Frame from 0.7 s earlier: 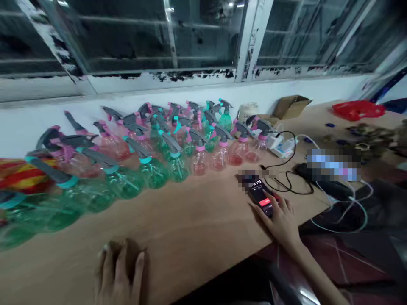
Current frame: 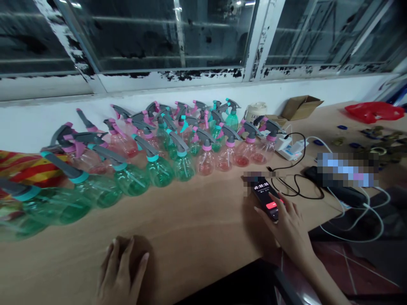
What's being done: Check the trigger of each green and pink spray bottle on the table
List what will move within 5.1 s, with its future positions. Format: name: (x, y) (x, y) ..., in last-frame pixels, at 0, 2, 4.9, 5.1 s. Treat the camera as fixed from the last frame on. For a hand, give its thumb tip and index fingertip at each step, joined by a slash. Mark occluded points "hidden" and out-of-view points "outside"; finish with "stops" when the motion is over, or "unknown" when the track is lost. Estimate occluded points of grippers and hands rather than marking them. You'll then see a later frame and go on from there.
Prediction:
green spray bottle with grey head: (14, 219) hidden outside outside
right hand: (259, 212)/(270, 194) (257, 214)/(262, 196) (197, 245)/(192, 228) (192, 246)/(188, 229)

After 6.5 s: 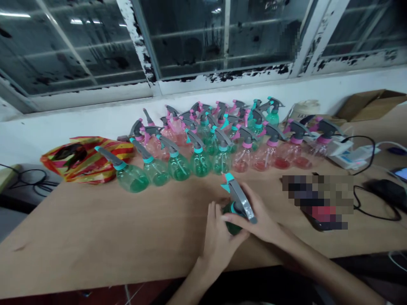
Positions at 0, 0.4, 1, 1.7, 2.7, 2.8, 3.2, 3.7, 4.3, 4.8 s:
green spray bottle with grey head: (234, 213) (226, 212) (204, 207) (195, 198) (199, 192) (199, 191) (207, 189) (205, 194) stops
left hand: (247, 227)/(236, 203) (237, 224)/(227, 199) (212, 194)/(203, 174) (200, 185)/(207, 171) unknown
right hand: (225, 215)/(227, 181) (230, 222)/(233, 185) (197, 232)/(203, 197) (223, 205)/(220, 187) (222, 202)/(218, 187) stops

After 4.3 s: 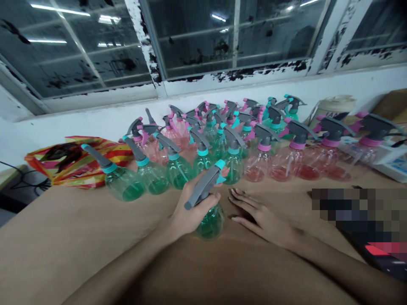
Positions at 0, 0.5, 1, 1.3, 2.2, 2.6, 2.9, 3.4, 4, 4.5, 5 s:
green spray bottle with grey head: (209, 213) (208, 213) (208, 212) (208, 213) (209, 213) (209, 214) (209, 214) (209, 213) (210, 213) (210, 213) (176, 230)
left hand: (218, 192)/(224, 176) (219, 192)/(225, 178) (216, 190)/(222, 184) (216, 190)/(218, 180) unknown

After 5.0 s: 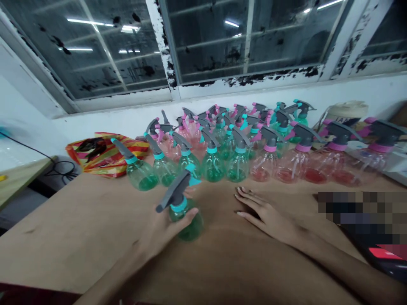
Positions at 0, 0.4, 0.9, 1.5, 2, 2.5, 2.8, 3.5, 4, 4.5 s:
green spray bottle with grey head: (186, 217) (107, 219) (118, 182) (119, 179) (116, 175) stops
green spray bottle with grey head: (141, 172) (141, 172) (141, 172) (141, 172) (145, 177) (141, 191) (169, 213) (207, 208) (210, 207) (212, 211)
left hand: (193, 208)/(191, 198) (107, 207)/(105, 200) (110, 171)/(110, 170) (102, 177)/(97, 172) (142, 175)/(130, 165) (142, 195)/(136, 181) (163, 222)/(170, 194) (225, 200)/(222, 159) (219, 185)/(226, 168) (222, 187)/(226, 186)

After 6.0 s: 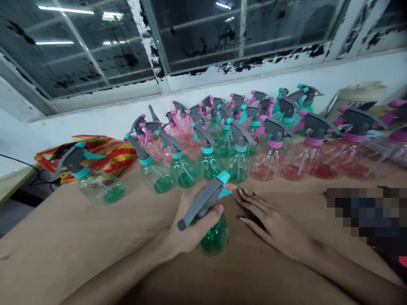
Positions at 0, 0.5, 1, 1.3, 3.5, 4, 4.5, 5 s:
green spray bottle with grey head: (212, 228) (213, 227) (215, 226) (215, 227) (219, 224) (218, 226) (217, 228) (216, 230)
left hand: (220, 205)/(227, 198) (219, 203)/(226, 197) (221, 210)/(231, 186) (228, 208)/(232, 203) (230, 207)/(235, 181) unknown

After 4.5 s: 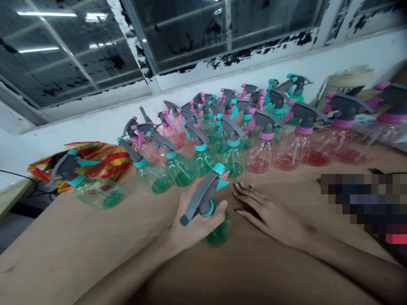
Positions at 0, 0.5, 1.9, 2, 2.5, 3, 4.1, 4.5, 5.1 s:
green spray bottle with grey head: (213, 222) (212, 223) (131, 189) (128, 187) (123, 183) stops
green spray bottle with grey head: (152, 175) (152, 175) (152, 175) (152, 175) (152, 175) (151, 178) (199, 221) (200, 222) (207, 230)
right hand: (242, 212)/(233, 193) (243, 215)/(233, 195) (249, 216)/(239, 196) (249, 216)/(239, 197) (243, 220)/(235, 198) (242, 217)/(233, 197) (241, 228)/(234, 195) stops

